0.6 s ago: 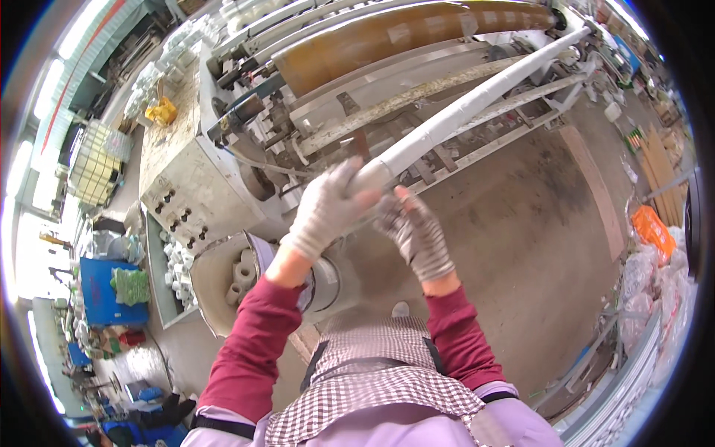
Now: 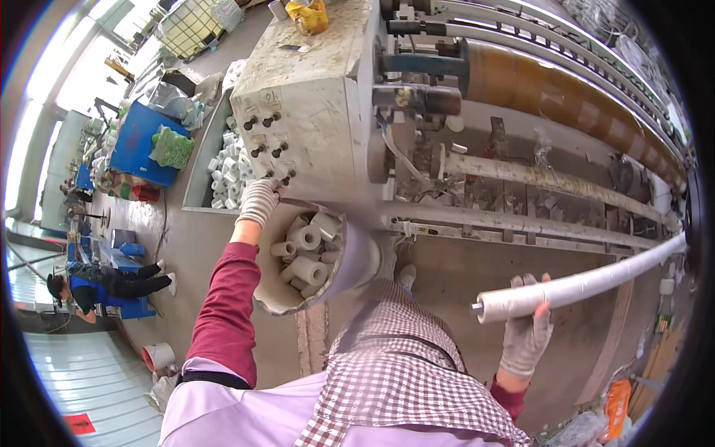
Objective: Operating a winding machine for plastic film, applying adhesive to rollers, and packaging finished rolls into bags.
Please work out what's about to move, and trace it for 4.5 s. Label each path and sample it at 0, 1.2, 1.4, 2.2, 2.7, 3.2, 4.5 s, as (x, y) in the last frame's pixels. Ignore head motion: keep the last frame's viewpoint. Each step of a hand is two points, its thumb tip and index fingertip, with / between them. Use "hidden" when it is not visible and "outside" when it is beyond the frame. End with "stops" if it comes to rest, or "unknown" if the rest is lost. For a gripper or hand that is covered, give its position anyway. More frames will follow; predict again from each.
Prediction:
long white winding shaft with cores: (592, 282) (570, 127) (545, 151) stops
yellow glue cup: (307, 16) (307, 16) (307, 16) (307, 16) outside (535, 153) (544, 156)
wooden glue applicator stick: outside outside outside outside outside (555, 158) (589, 146)
left hand: (284, 188)/(279, 185) (269, 157)/(265, 163) (261, 138)/(257, 148) (285, 24)/(287, 34) (280, 1)/(287, 10) (545, 165)/(542, 171) (545, 160)/(541, 156)
right hand: (550, 308)/(546, 277) (526, 119)/(514, 117) (526, 146)/(517, 142) (509, 266)/(508, 261) (544, 262)/(542, 254) (579, 180)/(580, 155) (607, 136)/(605, 132)

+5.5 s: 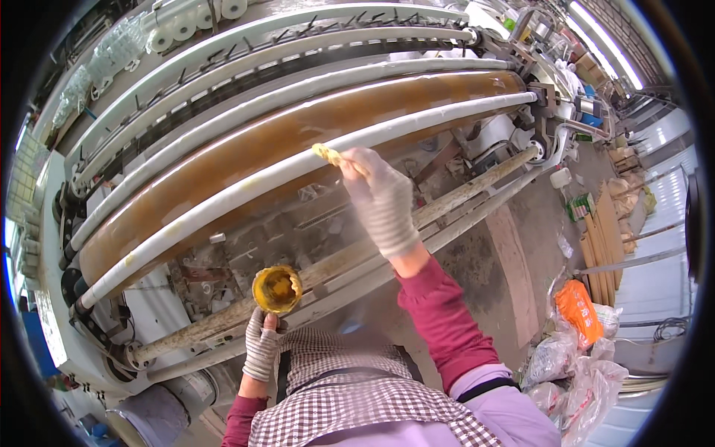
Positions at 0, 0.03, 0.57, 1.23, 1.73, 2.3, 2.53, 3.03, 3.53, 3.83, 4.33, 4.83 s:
yellow glue cup: (277, 289) (285, 287) (378, 227) (464, 193) (482, 160) (545, 85) (558, 66) (544, 60) stops
wooden glue applicator stick: (338, 160) (347, 153) (430, 121) (510, 104) (531, 109) (600, 85) (607, 80) (562, 57) stops
left hand: (271, 313)/(275, 310) (279, 311)/(283, 307) (372, 249)/(373, 250) (467, 210)/(457, 208) (484, 173)/(476, 175) (544, 91)/(536, 96) (553, 66)/(550, 71) (542, 59)/(538, 61) (550, 85)/(545, 87) (478, 143)/(464, 141) (487, 143)/(481, 142) (501, 103)/(497, 104)
right hand: (338, 172)/(341, 163) (346, 165)/(349, 155) (439, 127)/(443, 120) (516, 114)/(518, 108) (539, 111)/(539, 109) (608, 94)/(607, 89) (616, 85)/(612, 82) (568, 56)/(565, 55) (598, 128)/(595, 126) (558, 153)/(548, 153) (501, 132)/(496, 130) (525, 99)/(520, 99)

